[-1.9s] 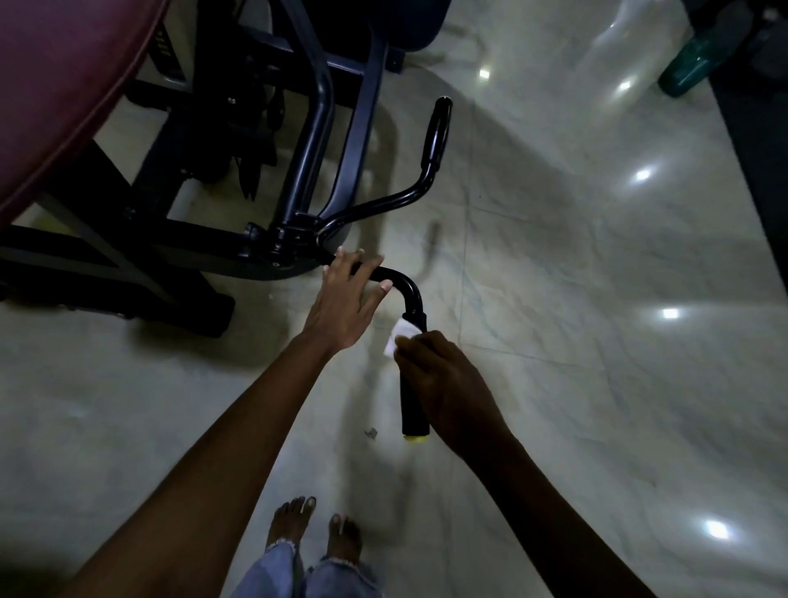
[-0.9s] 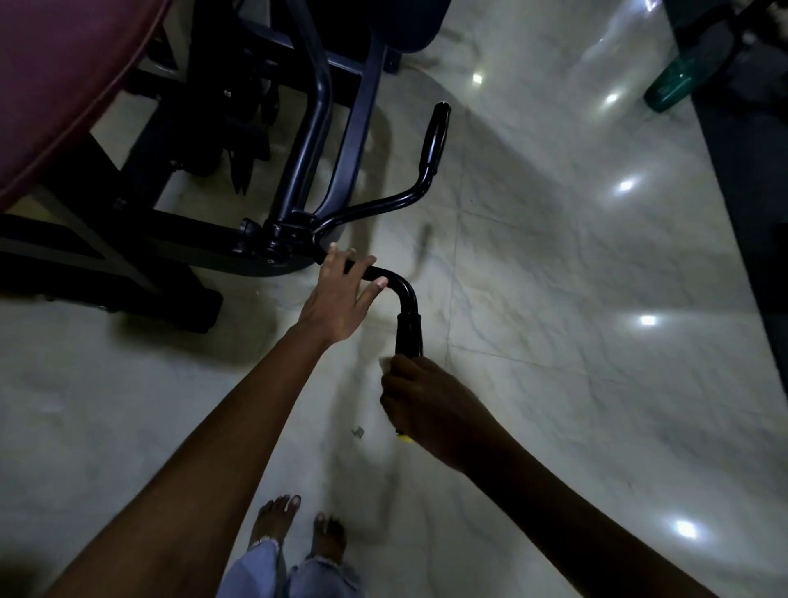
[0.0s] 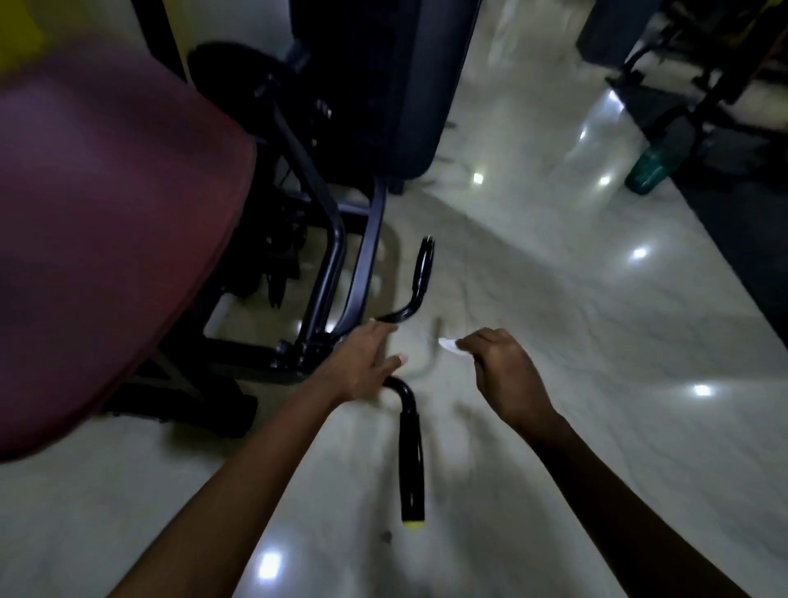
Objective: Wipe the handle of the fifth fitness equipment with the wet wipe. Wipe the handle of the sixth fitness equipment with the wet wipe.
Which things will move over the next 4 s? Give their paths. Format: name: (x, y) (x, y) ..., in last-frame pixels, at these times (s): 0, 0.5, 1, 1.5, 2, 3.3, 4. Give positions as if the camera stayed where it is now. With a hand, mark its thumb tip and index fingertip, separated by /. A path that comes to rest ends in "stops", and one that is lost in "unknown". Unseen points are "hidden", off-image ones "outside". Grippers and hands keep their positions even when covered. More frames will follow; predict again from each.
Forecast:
white wet wipe: (453, 346) (718, 168) outside hidden hidden hidden hidden
left hand: (405, 357)/(394, 330) (624, 191)/(601, 149) outside unknown
right hand: (482, 355)/(447, 337) outside/(747, 174) outside unknown

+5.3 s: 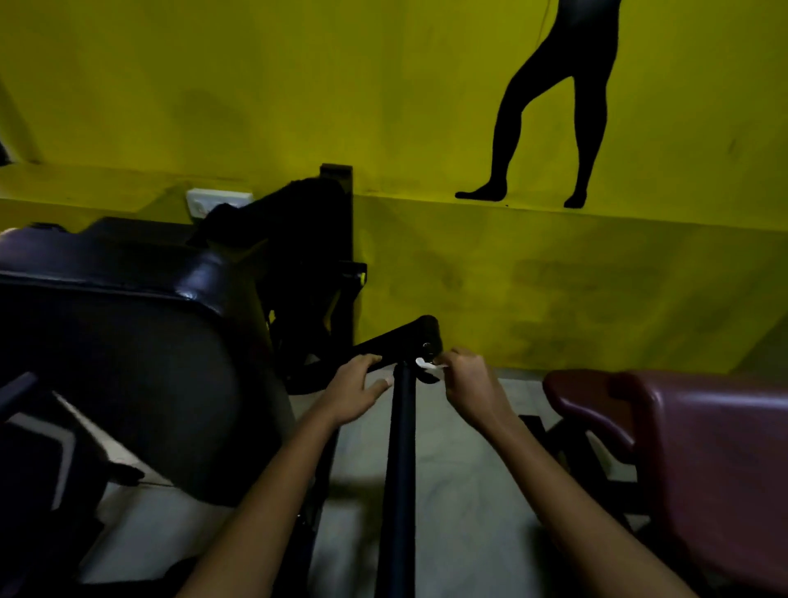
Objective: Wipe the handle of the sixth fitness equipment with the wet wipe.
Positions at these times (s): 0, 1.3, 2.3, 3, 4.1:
white wet wipe: (428, 365) (402, 416) (395, 500) (394, 536) (390, 597)
left hand: (391, 377)/(381, 354) (397, 383)/(394, 358) (397, 412)/(393, 387) (394, 433)/(391, 406) (392, 436)/(391, 409)
right hand: (456, 370)/(437, 361) (403, 473)/(394, 453) (404, 589)/(386, 539) outside/(394, 580) outside

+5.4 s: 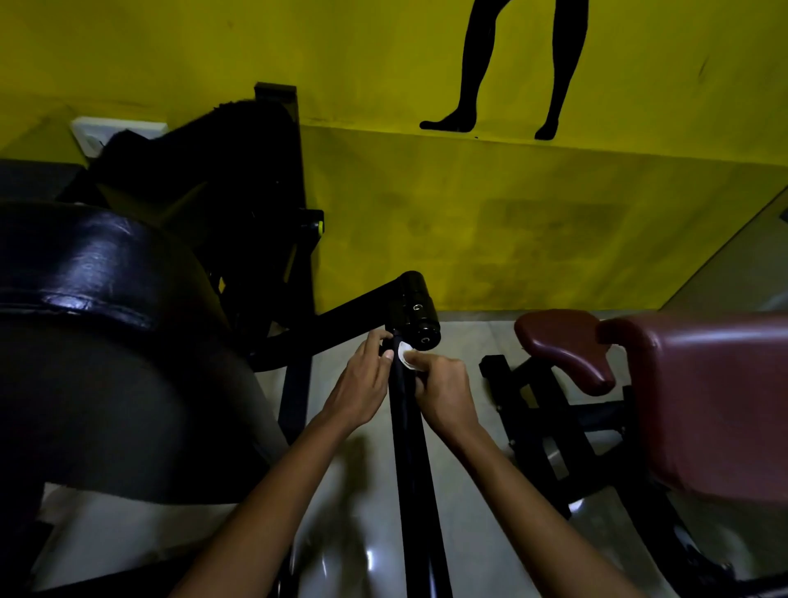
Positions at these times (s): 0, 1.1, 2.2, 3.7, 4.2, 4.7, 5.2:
white wet wipe: (406, 355) (420, 434) (435, 576) outside (421, 477) (394, 345) hidden
left hand: (388, 348)/(393, 337) (392, 403)/(393, 373) (197, 466)/(131, 366) (193, 447)/(107, 371) (205, 427)/(130, 360) (208, 422)/(125, 364) (207, 421)/(137, 362)
right hand: (411, 363)/(406, 350) (429, 444)/(416, 422) outside/(431, 595) outside (417, 460)/(436, 498) (396, 346)/(404, 351) (375, 345)/(367, 343)

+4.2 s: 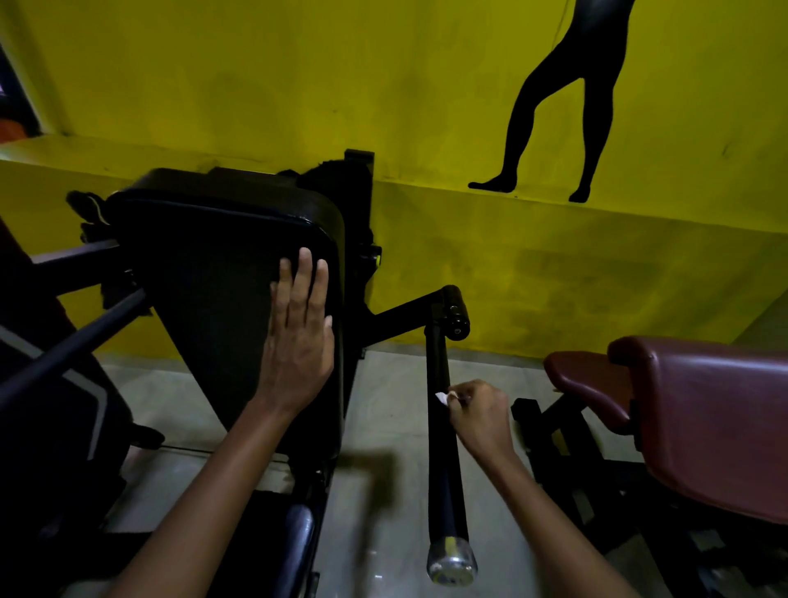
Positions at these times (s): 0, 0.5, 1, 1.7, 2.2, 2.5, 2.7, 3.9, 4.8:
white wet wipe: (445, 398) (432, 327) hidden hidden hidden hidden hidden hidden hidden
right hand: (443, 390)/(454, 410) (434, 329)/(440, 332) (419, 323)/(413, 325) (423, 351)/(414, 353) (414, 377)/(406, 377) (423, 399)/(414, 402) (422, 409)/(414, 415) (419, 410)/(417, 412) (425, 326)/(418, 326)

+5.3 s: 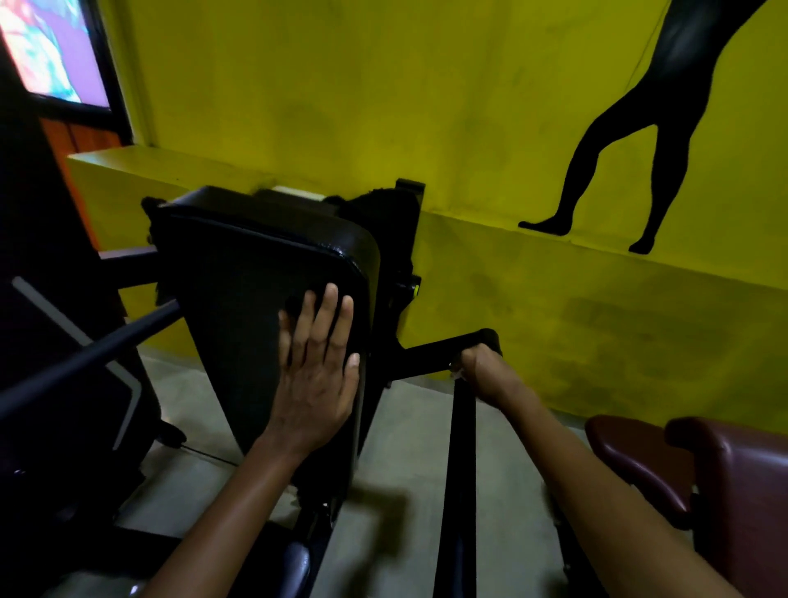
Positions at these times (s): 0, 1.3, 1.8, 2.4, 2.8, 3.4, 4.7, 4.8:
white wet wipe: (457, 371) (234, 519) outside outside (81, 312) (158, 297) (74, 344) (64, 342)
left hand: (355, 352)/(340, 293) outside outside outside (16, 309)/(48, 289) (169, 293)/(186, 274) (155, 305)/(174, 290) (152, 308)/(171, 294)
right hand: (470, 373)/(456, 370) (282, 511)/(224, 487) outside outside (92, 315)/(85, 305) (154, 299)/(157, 295) (41, 375)/(61, 351) (39, 355)/(63, 347)

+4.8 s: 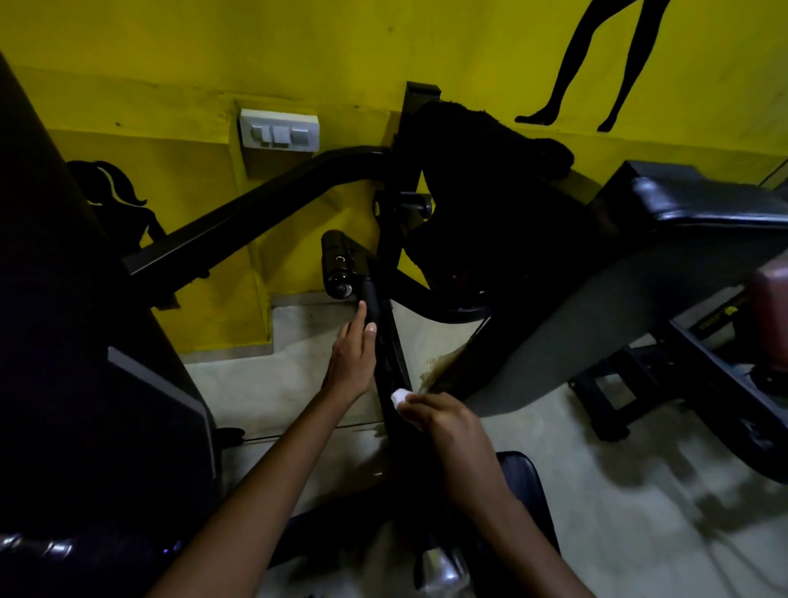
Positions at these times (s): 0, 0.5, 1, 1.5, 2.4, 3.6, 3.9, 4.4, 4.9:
white wet wipe: (401, 399) (416, 447) (431, 505) (428, 505) (372, 297) (384, 344) (390, 357) (406, 418) (430, 460)
left hand: (370, 323)/(363, 298) (375, 347)/(365, 322) (379, 366)/(368, 339) (379, 372)/(369, 343) (352, 281)/(350, 258) (365, 310)/(363, 287) (371, 322)/(367, 298) (379, 343)/(373, 315) (387, 367)/(379, 339)
right hand: (400, 424)/(395, 405) (418, 512)/(401, 467) (441, 555)/(421, 524) (428, 573)/(419, 519) (374, 292)/(371, 295) (400, 350)/(389, 336) (405, 374)/(393, 357) (431, 443)/(413, 417) (456, 487)/(434, 458)

